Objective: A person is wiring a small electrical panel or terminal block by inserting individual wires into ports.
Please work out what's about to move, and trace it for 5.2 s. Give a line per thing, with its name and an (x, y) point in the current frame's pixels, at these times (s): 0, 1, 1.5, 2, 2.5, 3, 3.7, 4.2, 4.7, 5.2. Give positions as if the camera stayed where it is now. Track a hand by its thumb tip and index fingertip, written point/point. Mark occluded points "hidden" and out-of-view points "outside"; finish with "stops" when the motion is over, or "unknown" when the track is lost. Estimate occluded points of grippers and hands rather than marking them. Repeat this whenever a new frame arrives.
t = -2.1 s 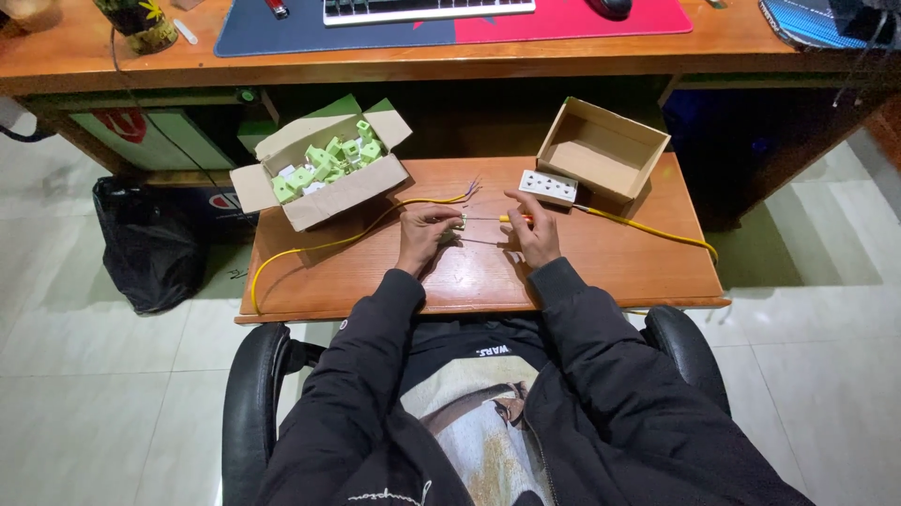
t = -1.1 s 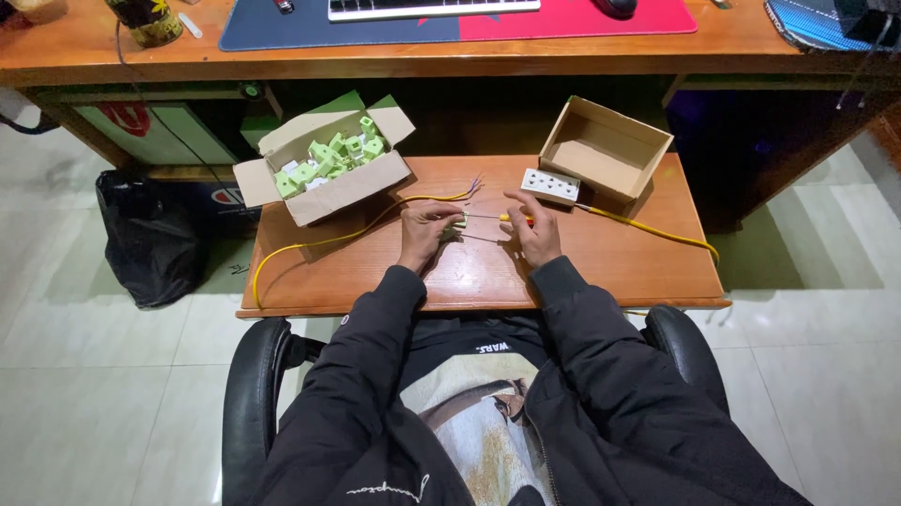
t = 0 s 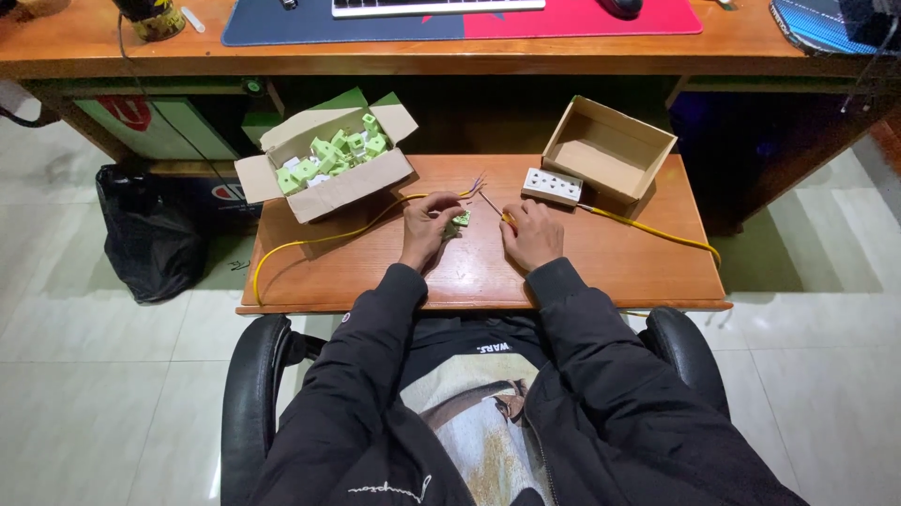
left hand: (467, 209)/(463, 196) (479, 212)/(473, 186) (475, 197)/(479, 172) (460, 204)/(474, 195) (465, 208)/(474, 200) (472, 207)/(475, 201) (478, 214)/(477, 208) (475, 215)/(476, 209) (477, 217)/(477, 210) (468, 209)/(470, 203)
right hand: (499, 223)/(504, 212) (473, 207)/(474, 207) (486, 197)/(487, 197) (484, 203)/(485, 203) (484, 205)/(484, 205) (481, 206)/(485, 208) (479, 209)/(481, 208) (481, 211)/(482, 210) (480, 210)/(481, 211) (497, 225)/(502, 208)

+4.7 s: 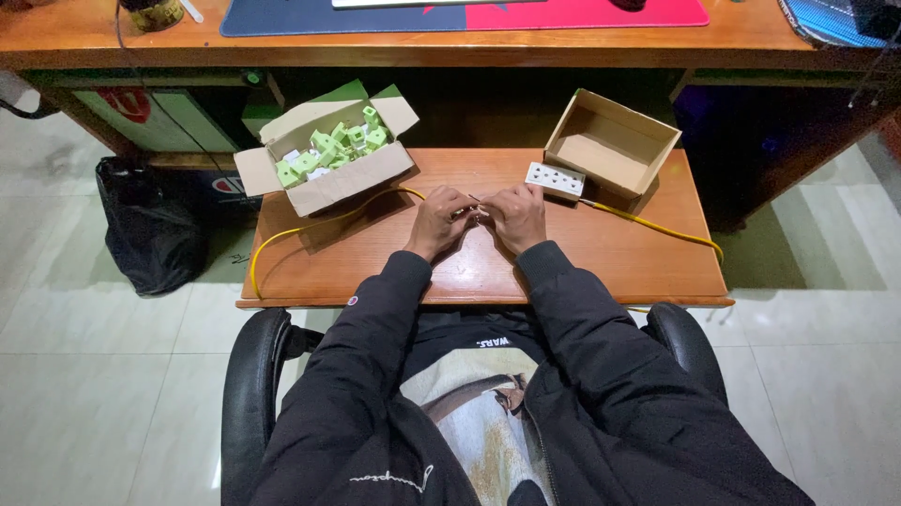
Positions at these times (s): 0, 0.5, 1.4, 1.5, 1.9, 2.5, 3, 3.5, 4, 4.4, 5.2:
yellow-handled screwdriver: (496, 209) (504, 213) (494, 183) (492, 184) (489, 183) (473, 180) (472, 177) (470, 178) (470, 178) (469, 177) (463, 186)
left hand: (478, 211)/(477, 204) (469, 202)/(470, 196) (464, 199)/(465, 193) (465, 199)/(465, 193) (464, 199)/(465, 193) (462, 199)/(464, 193) (462, 197)/(463, 193) stops
right hand: (480, 203)/(482, 204) (497, 218)/(503, 202) (494, 178)/(492, 182) (492, 179)/(490, 183) (497, 178)/(487, 185) (460, 188)/(471, 176) (459, 182)/(480, 167) (458, 181)/(474, 162) (455, 183)/(476, 163) (454, 187)/(472, 165) (454, 194)/(461, 183)

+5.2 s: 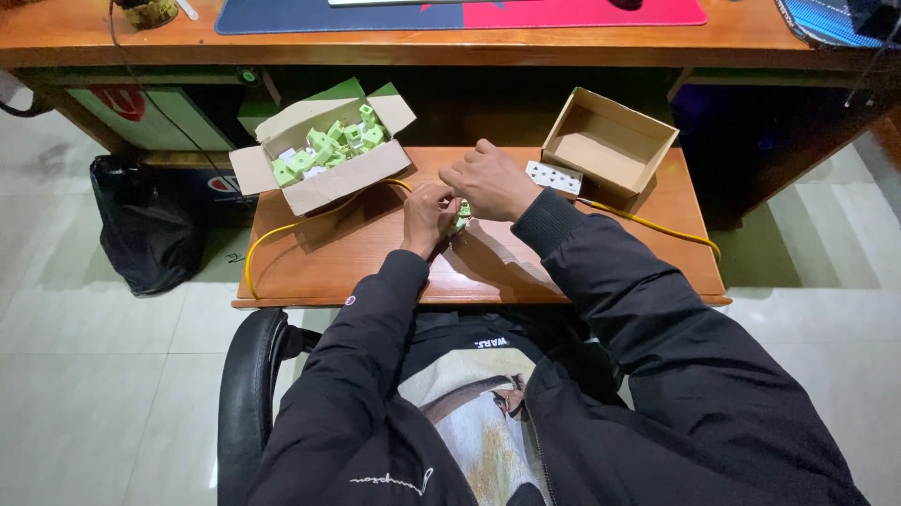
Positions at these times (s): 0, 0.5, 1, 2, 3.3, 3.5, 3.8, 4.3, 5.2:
yellow-handled screwdriver: (459, 184) (459, 182) (458, 186) (499, 155) (484, 196) (484, 196) (483, 194) (477, 204) (482, 207)
right hand: (451, 192)/(457, 181) (454, 186)/(457, 178) (447, 196)/(461, 185) (487, 161)/(490, 150) (472, 195)/(467, 188) (466, 193)/(465, 188) (463, 192)/(464, 190) (468, 207)/(459, 197) (478, 199)/(463, 189)

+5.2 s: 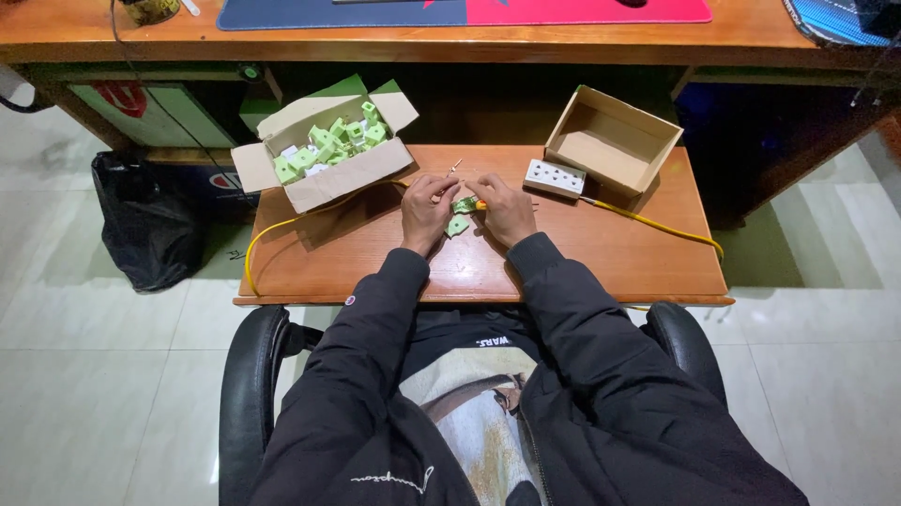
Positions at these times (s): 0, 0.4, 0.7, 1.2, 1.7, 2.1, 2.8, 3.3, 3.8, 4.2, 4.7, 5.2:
left hand: (460, 186)/(459, 180) (460, 186)/(459, 181) (460, 186)/(460, 180) (464, 188)/(466, 181) (471, 194)/(470, 184) (474, 197)/(471, 187) (473, 197)/(467, 191) (471, 199)/(468, 193) stops

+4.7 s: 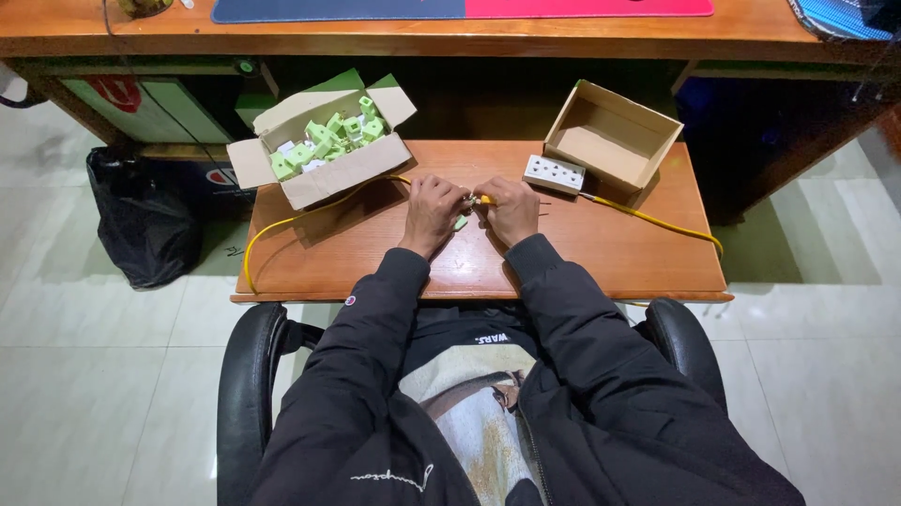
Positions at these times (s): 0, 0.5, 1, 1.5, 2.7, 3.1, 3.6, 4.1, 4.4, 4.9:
yellow-handled screwdriver: (490, 200) (490, 202) (488, 165) (481, 170) (473, 179) (473, 178) (470, 179) stops
right hand: (482, 194)/(475, 197) (480, 196)/(473, 188) (473, 168)/(479, 164) (467, 173)/(474, 170) (461, 189)/(472, 173) (461, 184)/(475, 168) (459, 190)/(471, 170) (458, 194)/(468, 180) (451, 194)/(464, 182) (457, 185)/(469, 180)

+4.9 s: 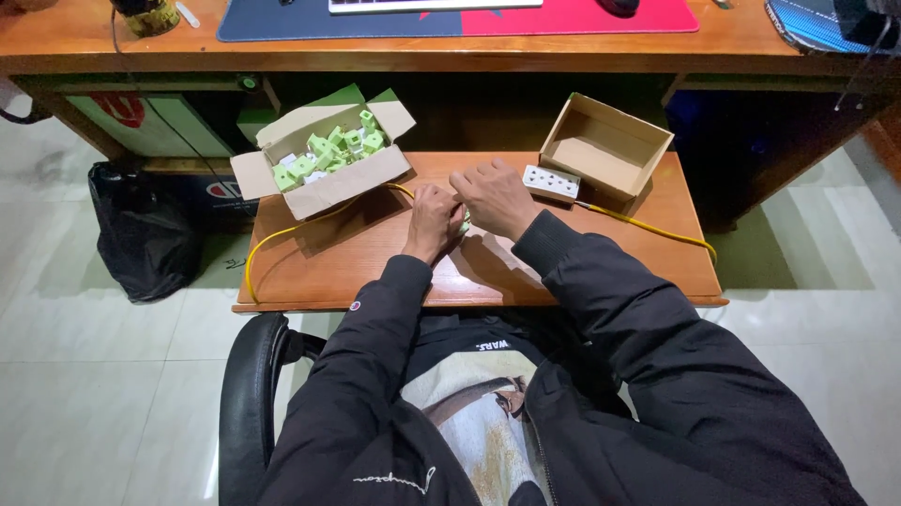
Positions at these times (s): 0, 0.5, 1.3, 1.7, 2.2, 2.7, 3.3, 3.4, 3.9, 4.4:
yellow-handled screwdriver: (463, 191) (465, 190) (466, 190) hidden hidden hidden (471, 191) (491, 180) (489, 197) (486, 194)
left hand: (461, 205)/(456, 214) (461, 206)/(454, 213) (461, 206)/(453, 213) (461, 205)/(454, 212) (460, 212)/(454, 213) (461, 214)/(457, 214) (463, 207)/(463, 203) (463, 204)/(465, 192) (456, 207)/(463, 187) (465, 213)/(469, 191)
right hand: (454, 193)/(466, 187) (456, 198)/(468, 183) (451, 201)/(469, 182) (453, 199)/(461, 189) (447, 203)/(458, 195) (451, 206)/(460, 198) (465, 200)/(464, 186) (480, 189)/(480, 178) (486, 214)/(484, 203) (472, 204)/(470, 199)

